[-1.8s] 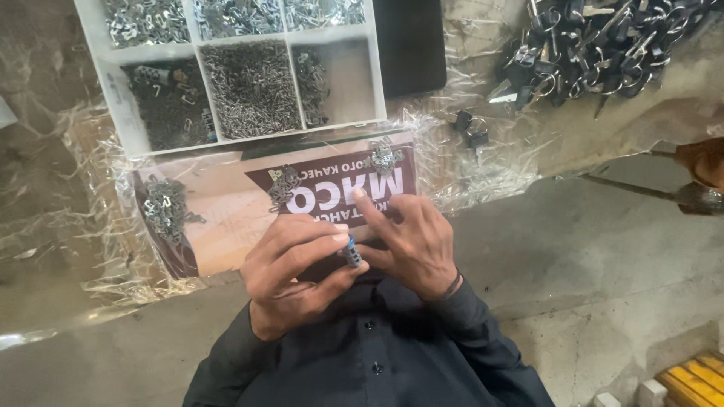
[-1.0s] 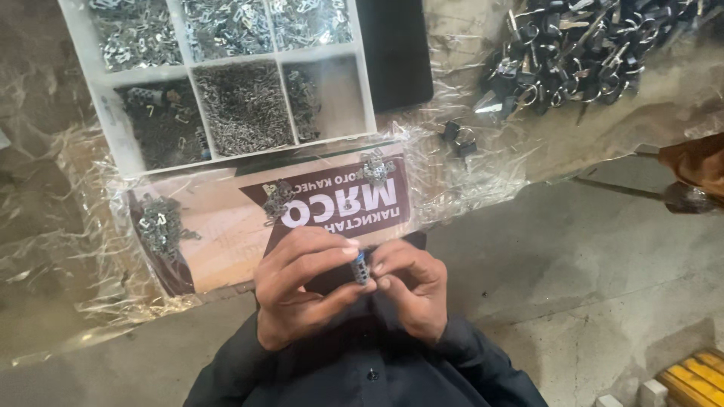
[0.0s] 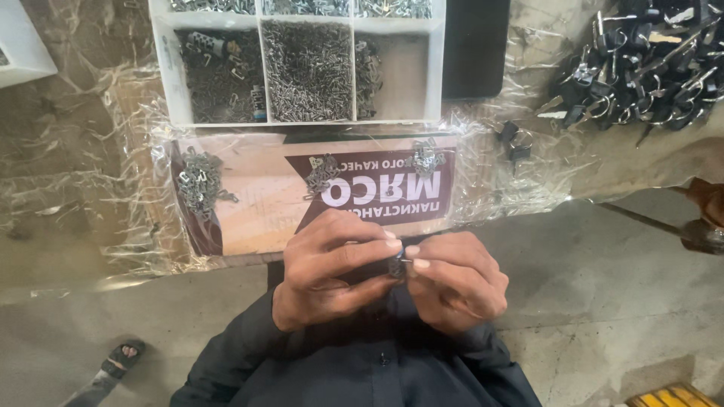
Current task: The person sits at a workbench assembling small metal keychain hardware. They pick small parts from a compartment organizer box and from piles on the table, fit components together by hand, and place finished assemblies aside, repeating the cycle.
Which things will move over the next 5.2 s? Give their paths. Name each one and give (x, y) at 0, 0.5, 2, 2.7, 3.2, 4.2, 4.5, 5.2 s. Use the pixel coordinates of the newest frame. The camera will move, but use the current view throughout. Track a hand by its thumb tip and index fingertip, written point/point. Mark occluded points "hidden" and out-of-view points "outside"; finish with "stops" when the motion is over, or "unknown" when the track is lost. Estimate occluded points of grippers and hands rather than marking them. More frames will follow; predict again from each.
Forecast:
metal lock cylinder with blue end: (396, 263) (395, 259) (392, 256) (205, 277) (345, 269) (371, 271) (287, 252) (343, 270)
left hand: (393, 274)/(393, 242) (389, 272)/(395, 241) (375, 266)/(380, 237) (236, 288)/(183, 267) (347, 288)/(334, 254) (365, 284)/(362, 260) (305, 271)/(276, 239) (346, 286)/(335, 249)
right hand: (407, 261)/(422, 259) (406, 252)/(409, 234) (413, 244)/(410, 246) (270, 246)/(264, 205) (390, 246)/(390, 245) (378, 276)/(380, 242) (338, 224)/(341, 195) (364, 289)/(364, 281)

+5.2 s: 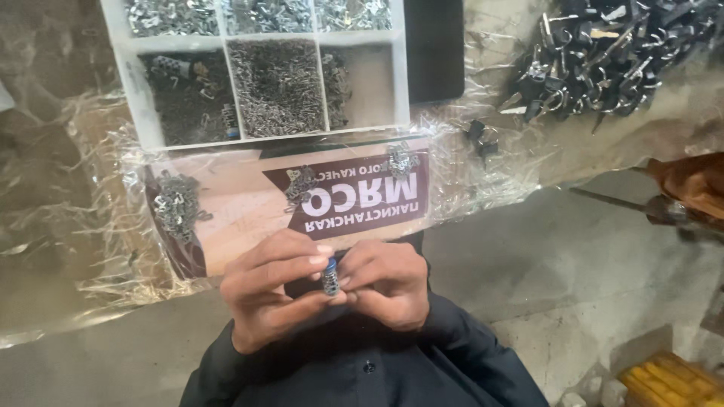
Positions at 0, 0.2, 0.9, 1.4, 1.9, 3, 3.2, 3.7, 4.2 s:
metal lock cylinder with blue end: (330, 277) (336, 269) (351, 265) (180, 294) (242, 283) (341, 274) (340, 272) (350, 264) (357, 264)
left hand: (335, 292)/(320, 256) (338, 289)/(323, 252) (353, 281)/(338, 255) (213, 303)/(153, 289) (263, 293)/(222, 271) (346, 288)/(331, 262) (348, 287)/(332, 258) (357, 279)/(342, 249) (362, 279)/(350, 248)
right hand: (353, 294)/(352, 285) (353, 270)/(358, 258) (364, 270)/(367, 249) (271, 267)/(258, 237) (311, 260)/(298, 254) (357, 272)/(353, 250) (383, 226)/(398, 206) (372, 237)/(400, 199) (389, 250)/(388, 246)

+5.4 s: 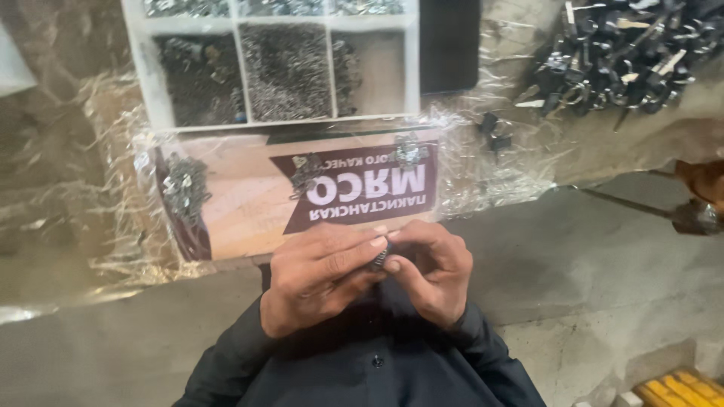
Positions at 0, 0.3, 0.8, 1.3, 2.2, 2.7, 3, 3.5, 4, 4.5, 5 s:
metal lock cylinder with blue end: (380, 256) (377, 231) (382, 224) (376, 234) hidden hidden hidden hidden hidden hidden hidden
metal lock cylinder with blue end: (239, 107) (239, 107) (239, 107) (239, 107) (239, 107) (239, 107) (239, 107) (239, 107) (215, 106) (185, 104) (410, 221)
black-headed keys on a ring: (494, 131) (494, 131) (441, 226) (406, 232) hidden hidden hidden hidden hidden hidden hidden
black-headed keys on a ring: hidden hidden hidden hidden hidden hidden hidden (548, 109) (503, 121) stops
left hand: (380, 272)/(380, 240) (362, 244)/(370, 226) (371, 234)/(374, 211) (367, 245)/(365, 225) (299, 234)/(276, 230) (310, 213)/(296, 209) (308, 212)/(293, 210) (297, 202)/(283, 197) (229, 102)/(231, 71) (192, 136)/(178, 104) (398, 238)/(410, 200)
right hand: (388, 257)/(393, 236) (461, 184)/(477, 171) (442, 216)/(449, 197) (396, 240)/(394, 217) (448, 54)/outside (569, 23)/outside outside (550, 102)/(538, 85) (488, 116)/(499, 96) (514, 156)/(549, 140) (412, 204)/(411, 181)

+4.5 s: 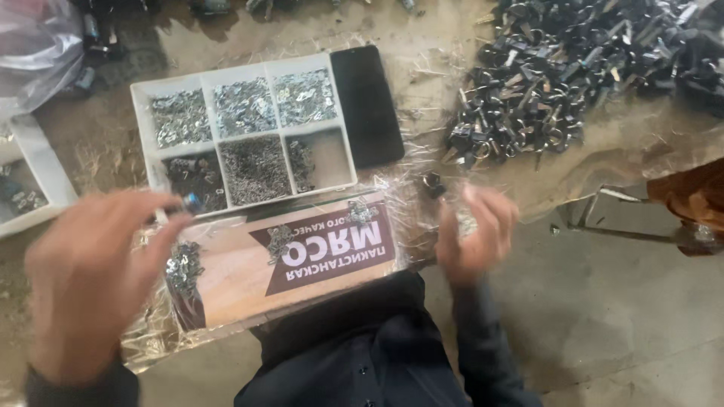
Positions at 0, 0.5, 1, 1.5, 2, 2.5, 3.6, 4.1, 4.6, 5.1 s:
metal lock cylinder with blue end: (181, 207) (354, 270) (273, 219) (250, 182) (244, 184) (244, 184) (249, 188) (252, 190) (246, 191) (237, 190)
left hand: (187, 228)/(177, 207) (352, 286)/(349, 252) (287, 238)/(262, 206) (267, 198)/(235, 173) (261, 201)/(226, 178) (264, 197)/(229, 179) (267, 201)/(231, 181) (269, 201)/(234, 184) (265, 200)/(234, 183) (257, 192)/(222, 174)
right hand: (446, 207)/(466, 191) (368, 258)/(365, 240) (323, 196)/(324, 169) (271, 161)/(267, 149) (281, 179)/(274, 171) (291, 173)/(290, 163) (292, 177)/(294, 166) (302, 180)/(302, 169) (294, 185)/(291, 174) (274, 217)/(267, 186)

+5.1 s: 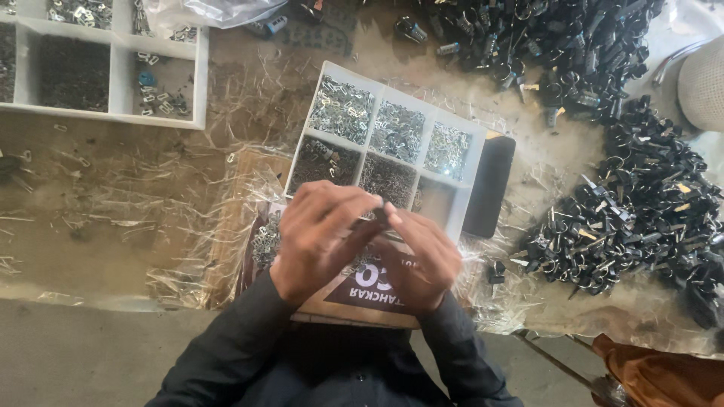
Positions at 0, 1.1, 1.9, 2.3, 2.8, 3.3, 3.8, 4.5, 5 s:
right hand: (372, 242)/(393, 218) (395, 209)/(390, 207) (398, 215)/(392, 211) (410, 207)/(403, 212) (397, 211)/(394, 206) (404, 215)/(406, 203) (399, 225)/(401, 211) (393, 189)/(399, 176) (399, 218)/(399, 210)

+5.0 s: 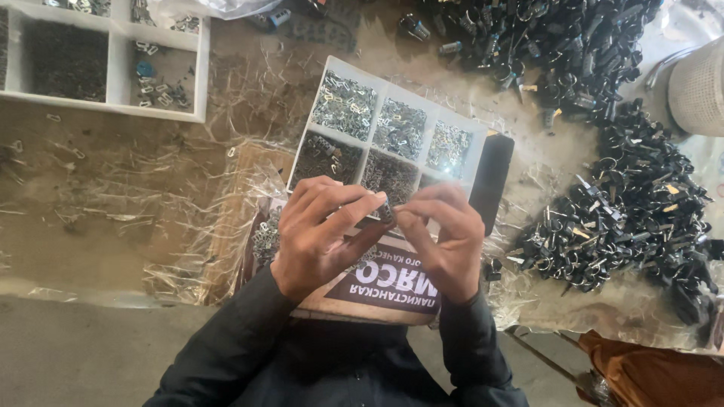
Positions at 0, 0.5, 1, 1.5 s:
right hand: (402, 216)/(401, 209) (396, 224)/(398, 213) (389, 191)/(390, 181) (398, 216)/(396, 213)

